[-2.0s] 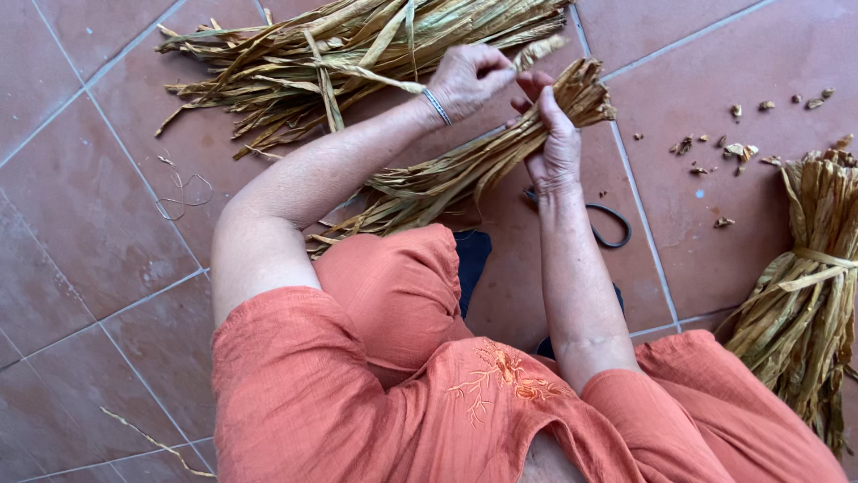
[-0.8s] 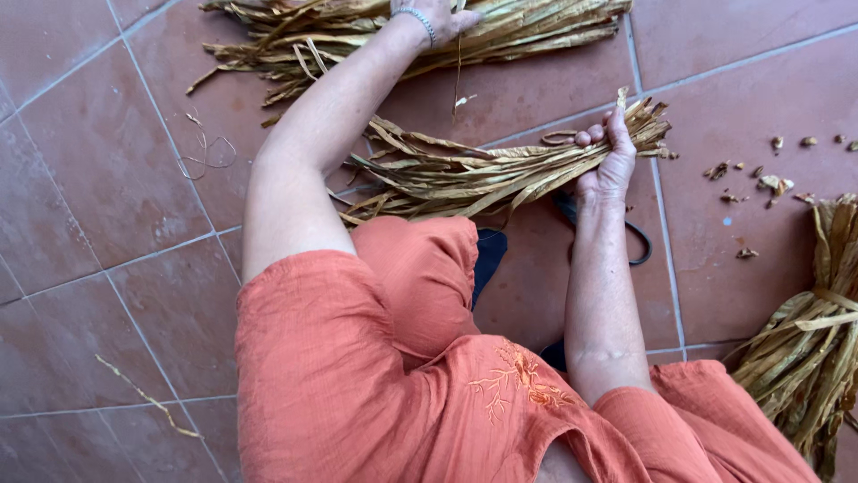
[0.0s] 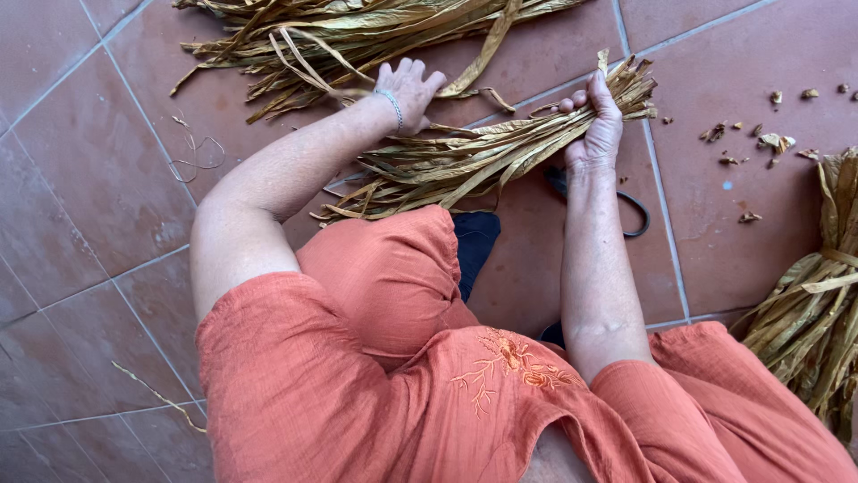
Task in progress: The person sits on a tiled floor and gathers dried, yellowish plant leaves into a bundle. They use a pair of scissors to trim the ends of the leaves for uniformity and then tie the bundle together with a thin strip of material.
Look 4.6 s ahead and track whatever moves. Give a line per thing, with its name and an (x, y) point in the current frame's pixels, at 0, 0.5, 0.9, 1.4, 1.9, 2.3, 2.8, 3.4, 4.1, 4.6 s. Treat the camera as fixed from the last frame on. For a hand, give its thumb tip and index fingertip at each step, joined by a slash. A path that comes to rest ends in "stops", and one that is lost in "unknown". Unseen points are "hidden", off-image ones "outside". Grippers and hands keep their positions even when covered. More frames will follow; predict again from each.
bundle of dried leaves: (496, 152) (496, 154) (496, 153) (488, 152) (480, 147) (479, 152) (510, 103) (441, 135) (434, 120) (406, 141)
left hand: (424, 125)/(439, 84) (521, 36)/outside (477, 77)/(490, 67) (539, 47)/(540, 51) (582, 51)/(566, 10) (539, 146)/(549, 107) (437, 152)/(446, 132) (370, 178)/(376, 159) (339, 164)/(333, 136) (509, 155)/(508, 52)
right hand: (603, 75)/(593, 86) (598, 76)/(589, 82) (596, 77)/(586, 85) (573, 75)/(564, 67) (555, 63)/(560, 44) (592, 44)/(571, 41) (650, 19)/(638, 36) (537, 74)/(518, 84) (548, 64)/(532, 71) (510, 87)/(506, 77)

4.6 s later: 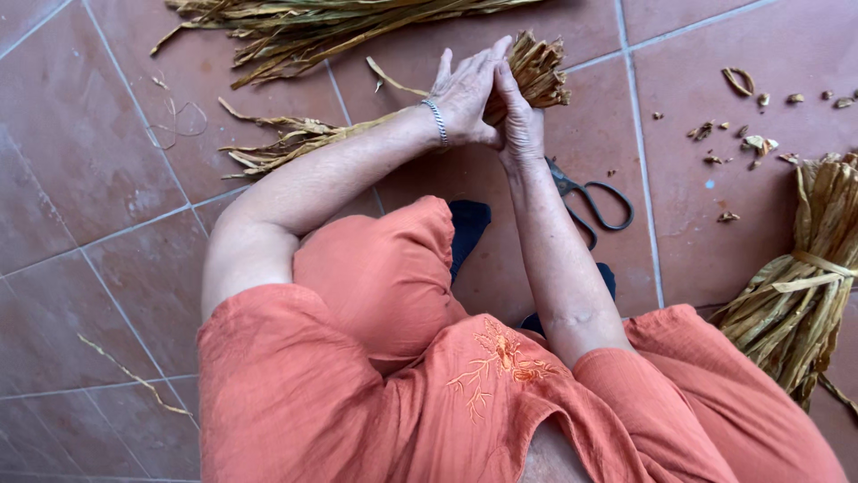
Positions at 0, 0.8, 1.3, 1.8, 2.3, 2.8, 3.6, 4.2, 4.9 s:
bundle of dried leaves: (395, 123) (423, 106) (409, 128) (429, 131) stops
bunch of dried leaves: hidden hidden hidden hidden (446, 32) (453, 71) (446, 94) (448, 97) (466, 94)
left hand: (501, 143)/(505, 33) (518, 121)/(533, 82) (529, 124)/(535, 61) unknown
right hand: (506, 71)/(502, 60) (604, 62)/(590, 19) (634, 41)/(576, 1) (606, 61)/(561, 38) (591, 15)/outside (608, 25)/(586, 2) (602, 41)/(569, 41) (574, 44)/(564, 31) (582, 32)/(584, 20)

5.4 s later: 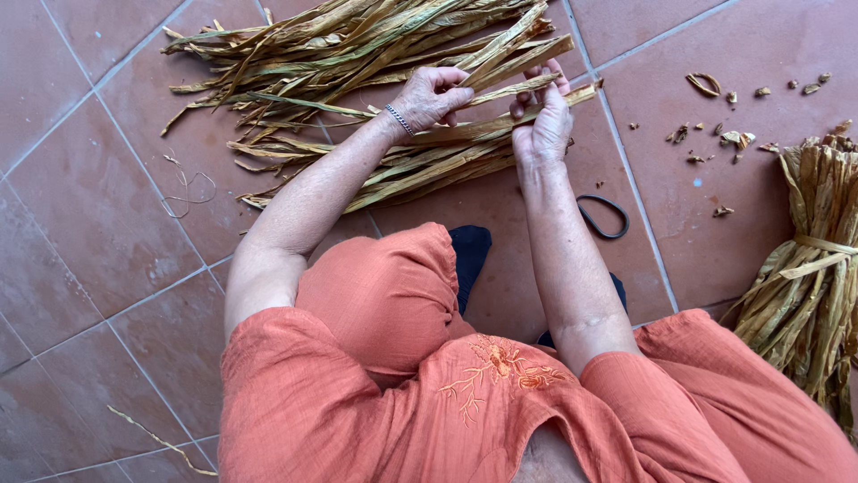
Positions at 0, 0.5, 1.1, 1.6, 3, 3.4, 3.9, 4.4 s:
bunch of dried leaves: (449, 133) (442, 134) (441, 133) (442, 133) (440, 139) (438, 139) (433, 139) (432, 132)
left hand: (470, 93)/(473, 91) (474, 86)/(473, 80) (471, 95)/(478, 89) (469, 96)/(472, 86) (479, 73)/(476, 43) (482, 69)/(476, 64) (481, 117)/(481, 108) (452, 31)/outside
right hand: (549, 75)/(550, 63) (520, 73)/(518, 62) (537, 72)/(531, 66) (541, 72)/(536, 63) (533, 80)/(520, 74) (539, 74)/(526, 68) (528, 67)/(519, 63) (526, 67)/(518, 62)

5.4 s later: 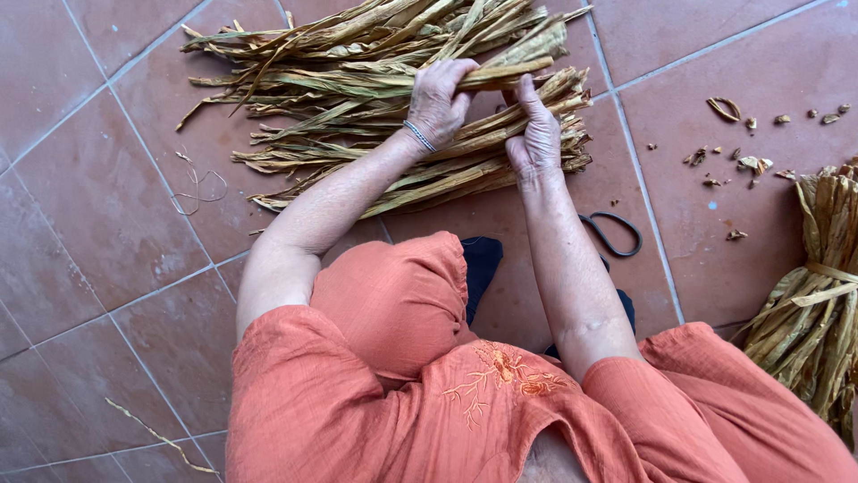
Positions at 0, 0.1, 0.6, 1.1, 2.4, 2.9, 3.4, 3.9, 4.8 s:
left hand: (467, 91)/(476, 69) (470, 106)/(484, 80) (472, 60)/(463, 35) (436, 44)/(442, 26) (453, 102)/(434, 123) (454, 75)/(449, 41) (459, 46)/(461, 36) (474, 84)/(472, 80) (457, 31)/(451, 27)
right hand: (530, 80)/(533, 67) (523, 83)/(527, 69) (533, 84)/(521, 85) (527, 88)/(528, 86) (535, 85)/(525, 93) (534, 90)/(527, 109) (529, 96)/(522, 100) (537, 85)/(528, 72) (530, 90)/(513, 94)

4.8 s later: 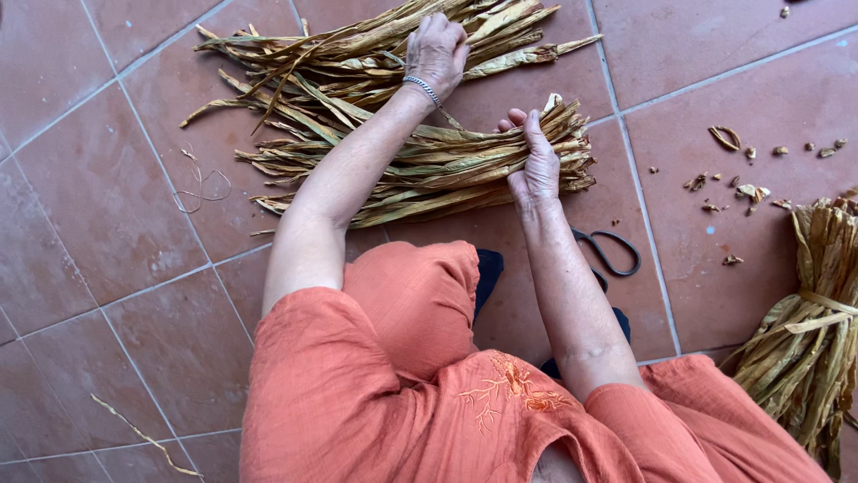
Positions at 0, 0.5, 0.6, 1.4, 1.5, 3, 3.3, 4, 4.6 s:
bundle of dried leaves: (429, 200) (429, 200) (429, 200) (429, 200) (429, 200) (429, 200) (429, 200) (424, 186) (413, 171)
bunch of dried leaves: (445, 157) (454, 158) (454, 158) (486, 122) (487, 113) (365, 93) (380, 112) (412, 150) hidden
left hand: (468, 49)/(463, 45) (474, 124)/(472, 121) (479, 124)/(478, 118) (444, 145)/(442, 120) (427, 131)/(424, 110) (421, 118)/(404, 78) unknown
right hand: (537, 113)/(520, 115) (544, 107)/(542, 94) (544, 107)/(542, 97) (636, 73)/(614, 81) (653, 67)/(630, 80) (489, 92)/(475, 59) (669, 83)/(633, 63) (629, 132)/(602, 89) (608, 121)/(583, 85)

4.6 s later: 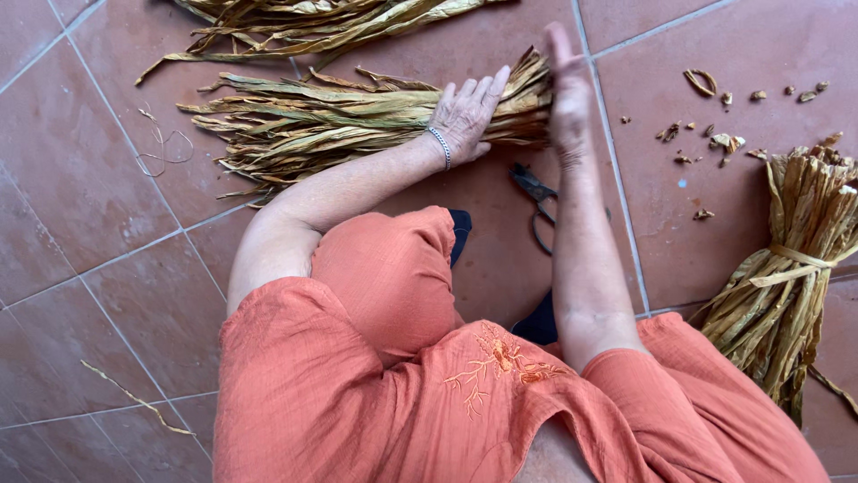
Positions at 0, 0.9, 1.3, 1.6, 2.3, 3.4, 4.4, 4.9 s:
black scissors: (547, 201) (547, 201) (547, 201) (542, 206) (596, 112) (530, 51) (589, 52) (588, 53)
single dried leaf: hidden hidden hidden hidden (393, 16) (424, 33) hidden hidden
left hand: (484, 149)/(501, 65) (465, 33)/(462, 9) (495, 7)/outside unknown
right hand: (589, 64)/(564, 26) (527, 52)/(503, 42) (517, 198)/(538, 185) (551, 215)/(560, 197) (582, 123)/(578, 94) (509, 51)/(536, 48) (634, 21)/(569, 40) (624, 23)/(569, 47)

